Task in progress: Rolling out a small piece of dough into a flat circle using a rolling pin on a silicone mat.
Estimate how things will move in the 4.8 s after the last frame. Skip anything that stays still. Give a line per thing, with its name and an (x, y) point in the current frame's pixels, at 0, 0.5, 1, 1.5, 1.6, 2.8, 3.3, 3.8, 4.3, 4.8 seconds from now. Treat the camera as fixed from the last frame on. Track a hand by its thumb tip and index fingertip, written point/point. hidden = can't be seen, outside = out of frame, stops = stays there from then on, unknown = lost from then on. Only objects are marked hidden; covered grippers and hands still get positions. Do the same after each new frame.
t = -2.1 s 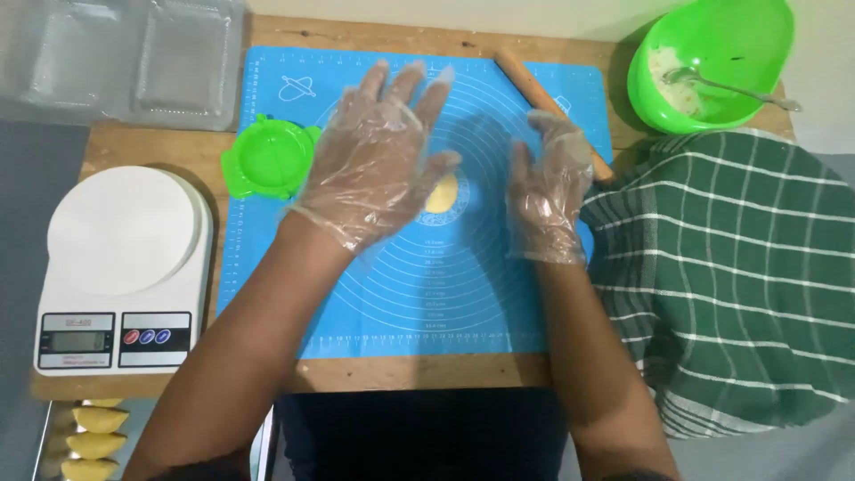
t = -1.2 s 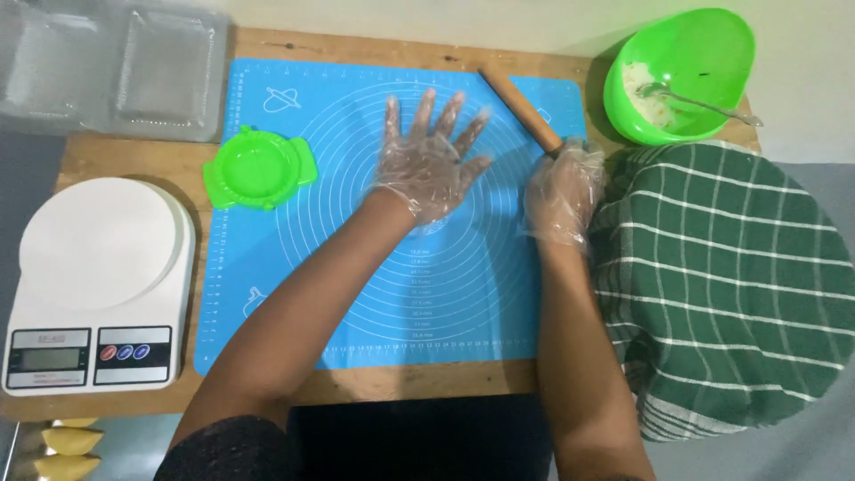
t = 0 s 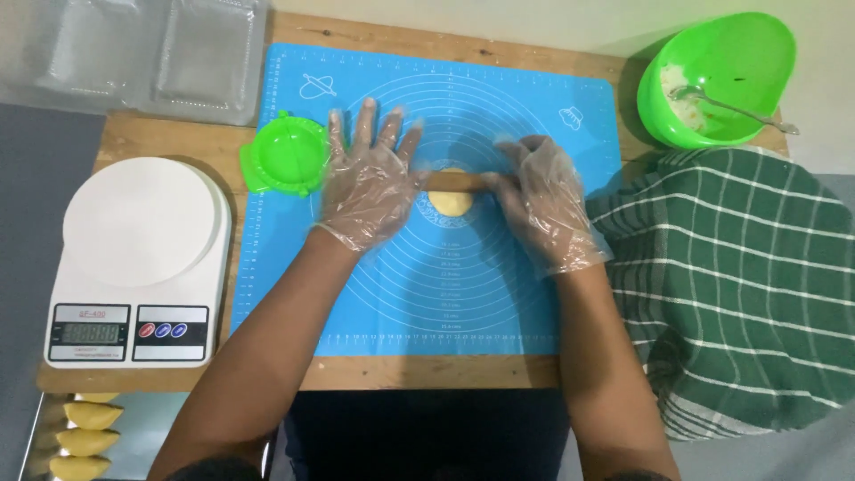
wooden rolling pin: (454, 182) (450, 196) (456, 213) (456, 235) (457, 236) (461, 149) (457, 204) (455, 243) (460, 193) (460, 158)
left hand: (439, 171)/(419, 126) (420, 194)/(410, 149) (400, 220)/(407, 179) (400, 241)/(400, 212) (400, 238)/(400, 209) (440, 166)/(419, 138) (435, 207)/(425, 165) (417, 256)/(401, 217) (430, 188)/(406, 150) (435, 114)/(404, 124)
right hand: (485, 181)/(503, 152) (491, 187)/(509, 152) (489, 244)/(517, 189) (497, 263)/(517, 226) (502, 261)/(518, 227) (502, 105)/(517, 78) (491, 203)/(508, 156) (490, 284)/(512, 230) (496, 191)/(512, 149) (500, 110)/(523, 84)

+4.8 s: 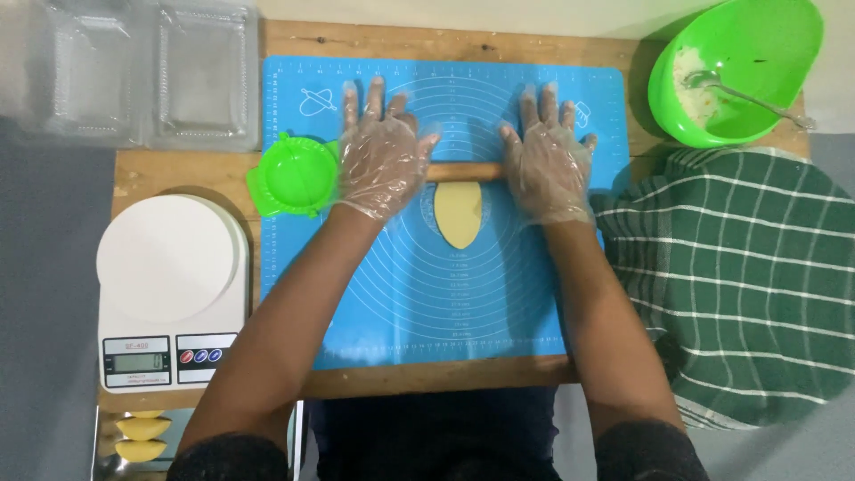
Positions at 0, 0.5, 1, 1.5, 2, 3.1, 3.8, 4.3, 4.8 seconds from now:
wooden rolling pin: (465, 171) (468, 175) (469, 259) (569, 163) (571, 155) (571, 155) (575, 152) (459, 188) (455, 183)
piece of yellow dough: (458, 211) (458, 211) (458, 211) (463, 209) (461, 213) (473, 178) (460, 197) (454, 205) (454, 205)
left hand: (438, 131)/(407, 136) (450, 192)/(419, 170) (426, 246)/(422, 225) (464, 186)/(465, 159) (473, 168)/(480, 164) (452, 175)/(459, 173) (438, 234)/(435, 189) (407, 181)/(399, 128) (434, 152)/(422, 116)
right hand: (504, 124)/(528, 90) (510, 132)/(524, 95) (530, 275)/(509, 242) (589, 211)/(584, 184) (489, 191)/(511, 162) (494, 191)/(495, 178) (580, 187)/(605, 163) (526, 200)/(525, 191) (493, 170)/(506, 131)

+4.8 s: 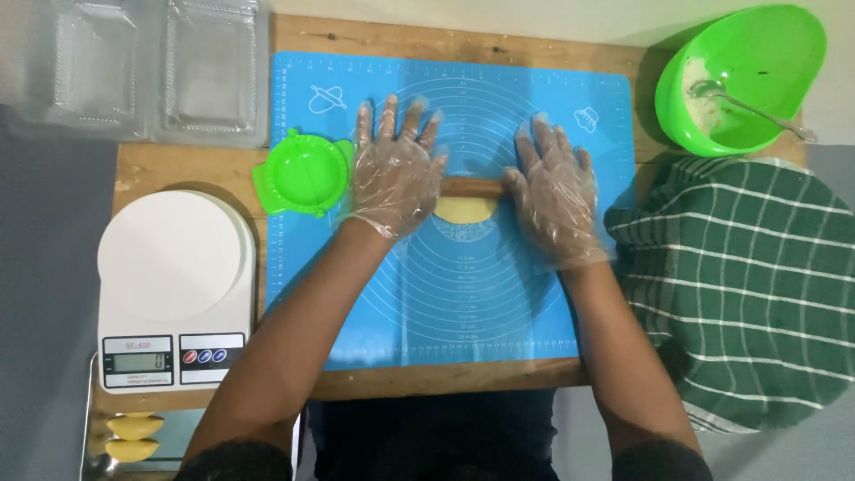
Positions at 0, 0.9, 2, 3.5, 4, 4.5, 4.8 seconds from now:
wooden rolling pin: (468, 187) (476, 240) (477, 188) (477, 214) (473, 231) (477, 195) (482, 197)
left hand: (447, 155)/(435, 118) (417, 231)/(424, 199) (444, 154)/(444, 107) (457, 175)/(451, 168) (434, 244)/(425, 212) (454, 204)/(438, 175) (466, 181)/(454, 141)
right hand: (505, 174)/(518, 135) (515, 271)/(531, 227) (521, 152)/(538, 105) (515, 207)/(521, 164) (519, 244)/(523, 205) (521, 202)/(533, 197) (512, 199)/(532, 151)

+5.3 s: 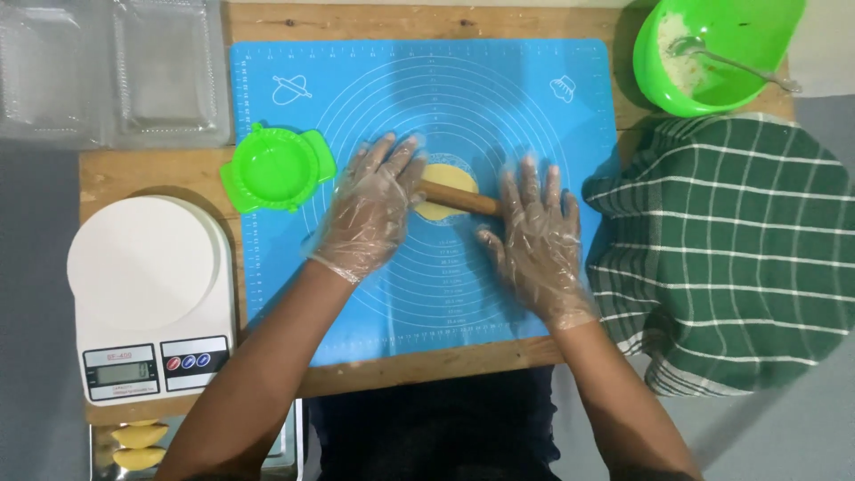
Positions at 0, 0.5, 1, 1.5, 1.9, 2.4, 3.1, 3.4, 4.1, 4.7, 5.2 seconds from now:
wooden rolling pin: (456, 199) (455, 214) (444, 221) (443, 184) (443, 167) (447, 191) (454, 217) (452, 210) (457, 192) (456, 214) (450, 220)
left hand: (423, 194)/(421, 158) (410, 211)/(409, 183) (404, 237)/(391, 207) (404, 156)/(388, 114) (407, 120)/(392, 74) (415, 185)/(399, 134) (404, 240)/(407, 203) (410, 223)/(407, 196) (425, 185)/(425, 161) (415, 207)/(423, 183) (411, 224)/(397, 188)
right hand: (478, 233)/(506, 176) (476, 264)/(501, 205) (492, 226)/(494, 176) (478, 141)/(490, 96) (477, 113)/(497, 64) (478, 158)/(490, 104) (492, 223)/(502, 170) (500, 210)/(503, 173) (492, 213)/(511, 156) (475, 267)/(509, 209) (500, 252)/(504, 207)

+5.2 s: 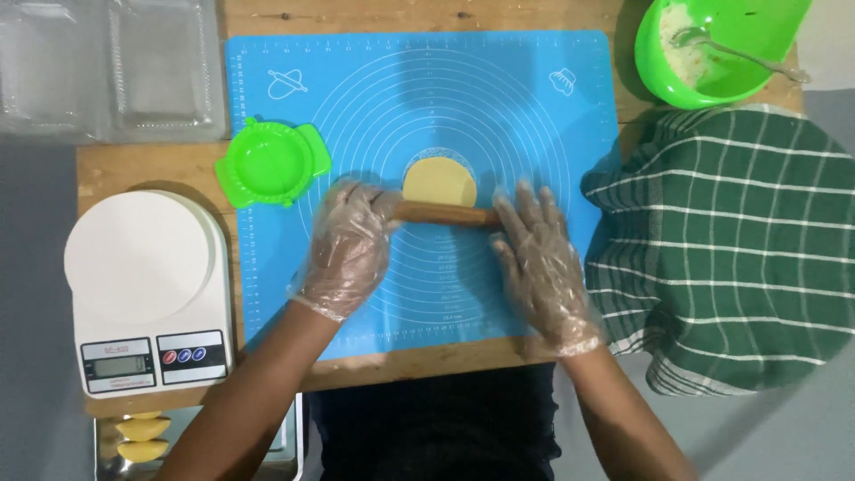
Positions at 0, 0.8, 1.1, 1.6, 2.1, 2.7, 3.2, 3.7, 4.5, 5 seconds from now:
wooden rolling pin: (446, 214) (440, 167) (443, 187) (452, 208) (451, 220) (449, 160) (448, 146) (455, 198) (457, 144) (467, 178)
left hand: (407, 218)/(393, 181) (399, 145)/(383, 104) (405, 199)/(389, 152) (409, 245)/(407, 196) (416, 229)/(408, 191) (410, 111)/(401, 74) (435, 158)/(406, 137) (452, 203)/(428, 168) (440, 94)/(431, 44) (459, 162)/(437, 110)
right hand: (496, 247)/(500, 201) (474, 127)/(486, 78) (480, 168)/(490, 121) (492, 214)/(503, 162) (502, 239)/(511, 195) (486, 115)/(505, 65) (497, 81)/(507, 51) (505, 181)/(519, 139) (488, 69)/(505, 24) (500, 153)/(519, 102)

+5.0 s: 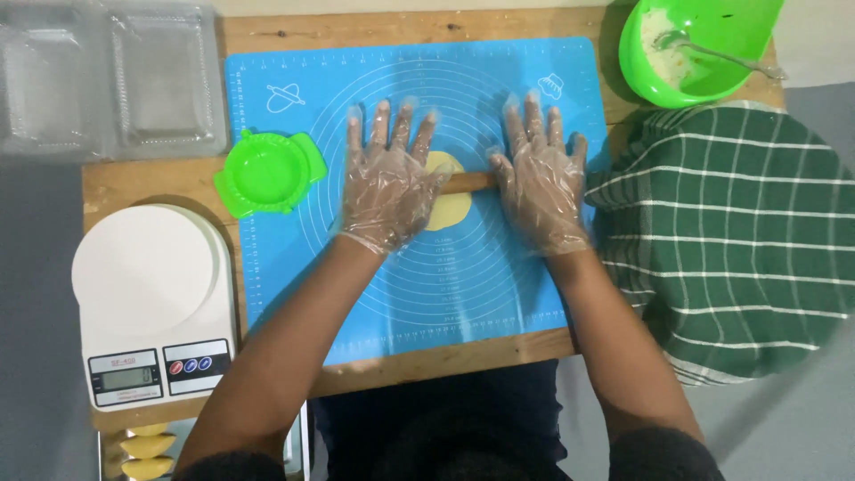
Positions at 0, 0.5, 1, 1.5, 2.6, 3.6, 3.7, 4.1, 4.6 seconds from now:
wooden rolling pin: (461, 182) (465, 219) (454, 239) (436, 183) (457, 245) (533, 118) (537, 115) (533, 94) (533, 87)
left hand: (453, 167)/(430, 118) (436, 220)/(428, 178) (403, 236)/(395, 207) (393, 153)/(372, 110) (439, 308)/(429, 251) (482, 166)/(516, 154) (443, 146)/(459, 124) (428, 155)/(440, 152) (426, 158)/(434, 161)
right hand: (493, 156)/(509, 107) (496, 242)/(525, 185) (507, 266)/(514, 221) (470, 143)/(478, 103) (501, 245)/(492, 217) (535, 153)/(554, 143) (540, 129)/(543, 110) (530, 129)/(537, 96) (454, 206)/(456, 189)

